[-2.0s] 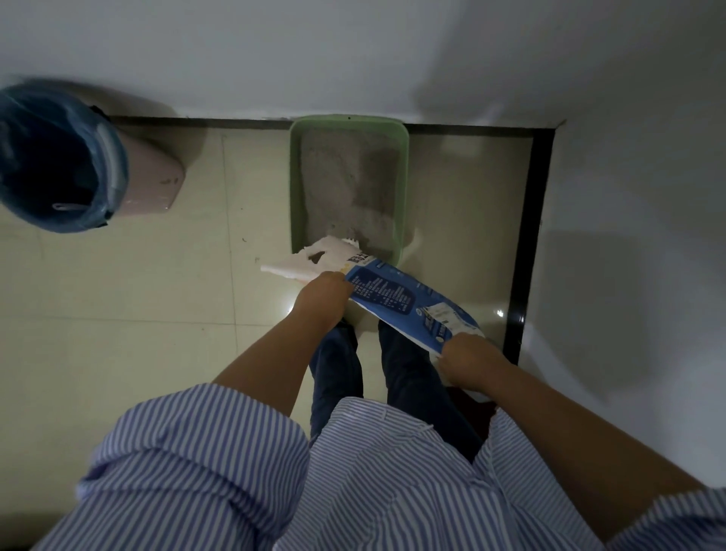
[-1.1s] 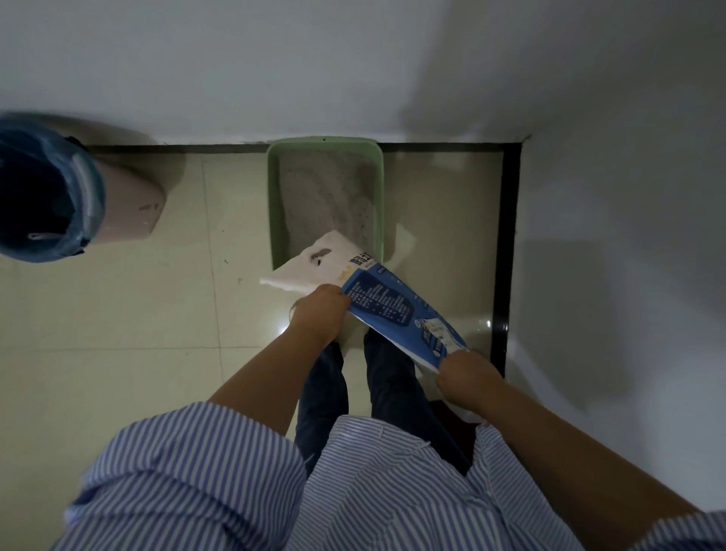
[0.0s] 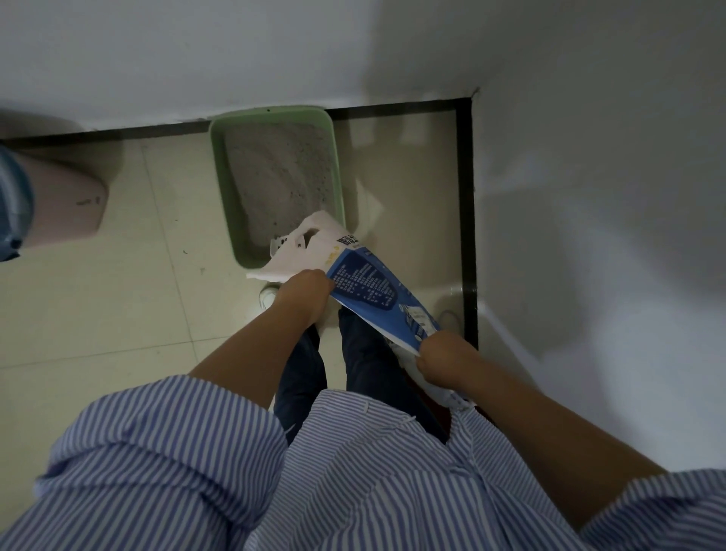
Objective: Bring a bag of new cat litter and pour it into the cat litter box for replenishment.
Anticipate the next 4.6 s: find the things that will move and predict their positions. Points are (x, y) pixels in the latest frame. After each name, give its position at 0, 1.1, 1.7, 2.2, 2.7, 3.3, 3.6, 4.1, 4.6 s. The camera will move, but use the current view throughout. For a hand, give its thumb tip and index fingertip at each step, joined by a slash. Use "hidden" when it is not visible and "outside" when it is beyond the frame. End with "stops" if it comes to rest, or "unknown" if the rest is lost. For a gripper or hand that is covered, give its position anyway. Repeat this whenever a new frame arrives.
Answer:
blue and white cat litter bag: (363, 286) (348, 292) (333, 288) (314, 281) (317, 293) (257, 295) (260, 294) (247, 300) (241, 314)
left hand: (320, 293)/(328, 281) (302, 302)/(312, 286) (286, 305)/(294, 286) (277, 309)/(283, 290) (275, 303)/(287, 284) (210, 307)/(226, 285) unknown
right hand: (419, 356)/(427, 375) (407, 352)/(412, 359) (389, 337)/(395, 340) (374, 331)/(387, 348) (380, 339)/(384, 350) (342, 329)/(350, 348) (348, 332)/(352, 345) (381, 319)/(383, 320) (353, 281)/(360, 297)

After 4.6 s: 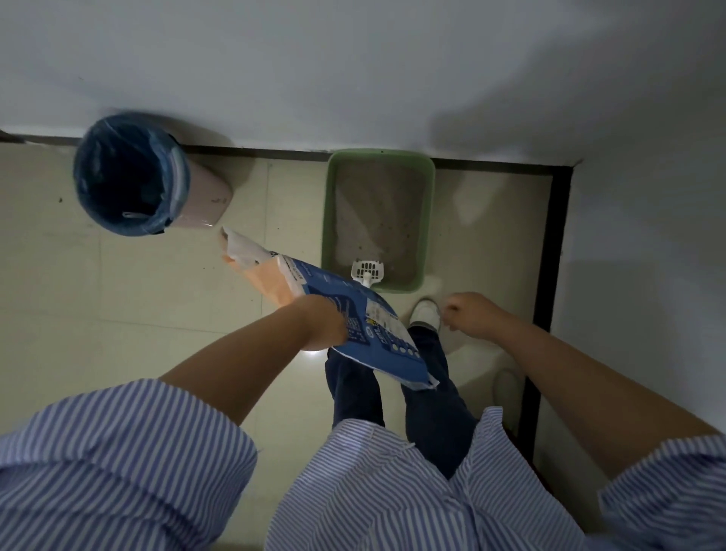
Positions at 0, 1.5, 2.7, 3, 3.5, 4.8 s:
blue and white cat litter bag: (346, 316) (307, 315) outside outside outside outside
left hand: (324, 333)/(334, 324) (252, 378)/(267, 369) outside outside outside outside
right hand: (448, 311)/(450, 326) (344, 312)/(328, 314) outside outside outside outside

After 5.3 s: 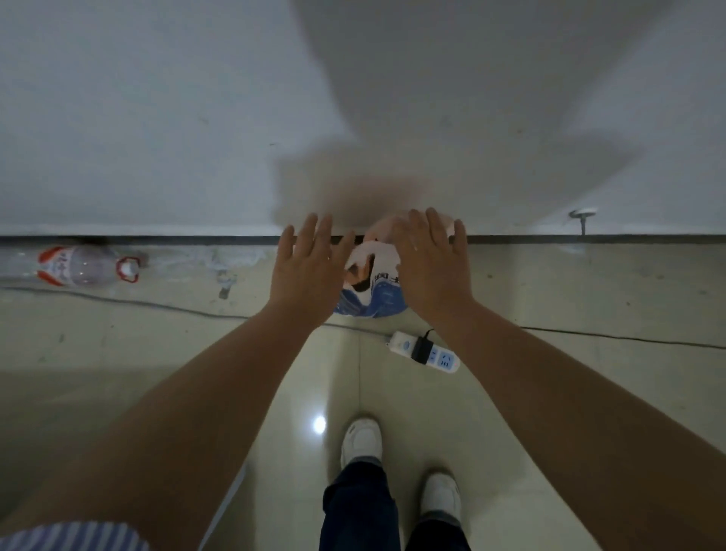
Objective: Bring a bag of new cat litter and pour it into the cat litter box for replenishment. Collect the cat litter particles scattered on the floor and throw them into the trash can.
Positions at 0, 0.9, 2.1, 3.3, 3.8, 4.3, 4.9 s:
left hand: (345, 267)/(348, 217) outside unknown
right hand: (402, 263)/(394, 214) outside unknown

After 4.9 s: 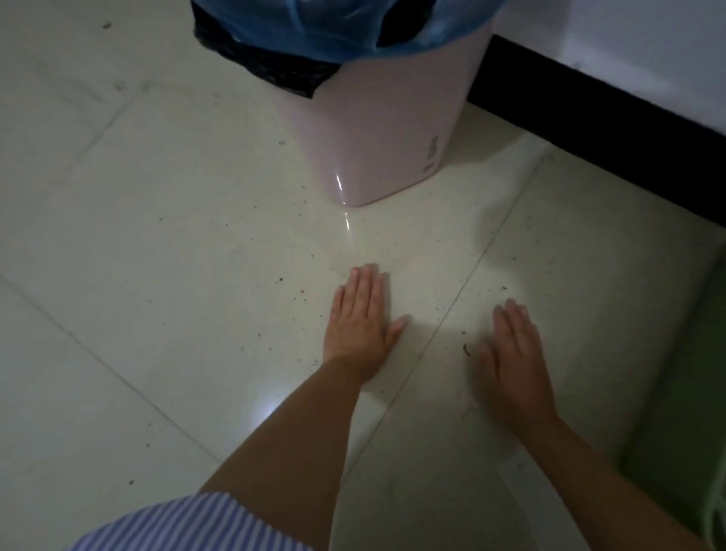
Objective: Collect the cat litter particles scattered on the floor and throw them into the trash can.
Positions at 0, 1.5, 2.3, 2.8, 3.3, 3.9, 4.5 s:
dark cat litter particles: (467, 343) (467, 343) (466, 335) (479, 326) stops
left hand: (407, 311)/(372, 261) (487, 300)/(454, 243) (482, 237)/(467, 195) (490, 312)/(482, 287) (430, 258)/(415, 234) (427, 252)/(412, 227) (417, 249)/(403, 218)
right hand: (481, 341)/(496, 315) (548, 285)/(563, 261) (513, 302)/(499, 273) (573, 317)/(607, 308) (524, 214)/(537, 185) (469, 219)/(469, 191) (462, 240)/(451, 216)

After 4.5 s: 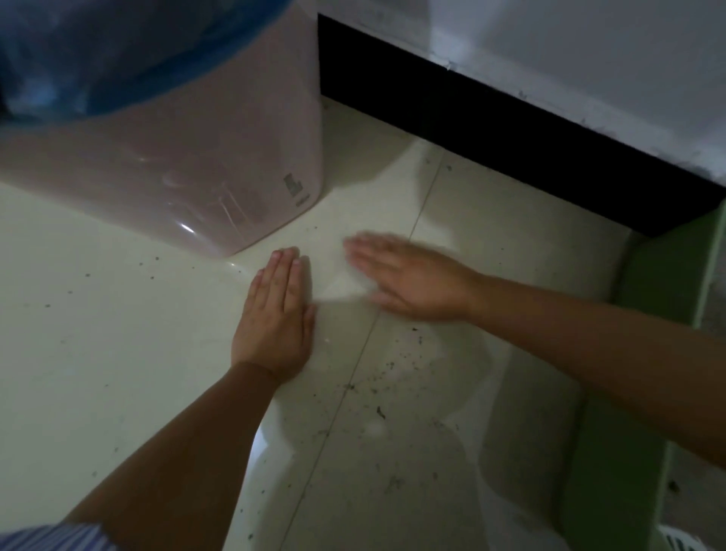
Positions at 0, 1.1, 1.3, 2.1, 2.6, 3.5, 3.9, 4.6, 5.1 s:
dark cat litter particles: (392, 375) (383, 379) (385, 374) (385, 374) (385, 382) (382, 375) (366, 387) (344, 404) (375, 404)
left hand: (309, 299)/(289, 259) (313, 304)/(296, 262) (315, 305)/(302, 265) (332, 311)/(310, 275) (360, 376)/(346, 333) (351, 380)/(329, 316) (314, 427)/(291, 384) (293, 481)/(238, 415) (338, 460)/(326, 406)
right hand: (353, 290)/(344, 251) (409, 340)/(419, 287) (503, 228)/(539, 205) (496, 274)/(523, 244) (415, 358)/(425, 288) (414, 375)/(425, 316) (358, 503)/(371, 386) (374, 490)/(364, 409) (406, 469)/(403, 444)

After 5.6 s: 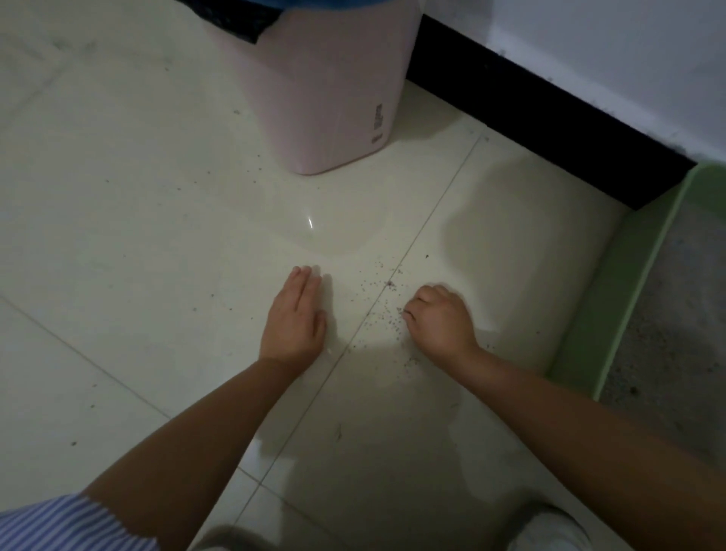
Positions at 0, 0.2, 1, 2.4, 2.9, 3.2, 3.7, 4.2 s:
dark cat litter particles: (392, 307) (392, 308) (392, 308) (390, 300) (390, 298) (390, 295) (402, 290) (395, 301)
left hand: (320, 312)/(311, 282) (320, 312)/(312, 287) (322, 317)/(322, 288) (254, 325)/(242, 298) (312, 318)/(296, 279) (313, 316)/(298, 278) (283, 316)/(266, 274) (298, 321)/(277, 275)
right hand: (417, 349)/(418, 344) (424, 321)/(416, 334) (428, 350)/(423, 334) (388, 276)/(404, 281) (386, 278)/(385, 269) (409, 310)/(407, 307) (409, 255)/(403, 263) (401, 279)/(405, 275)

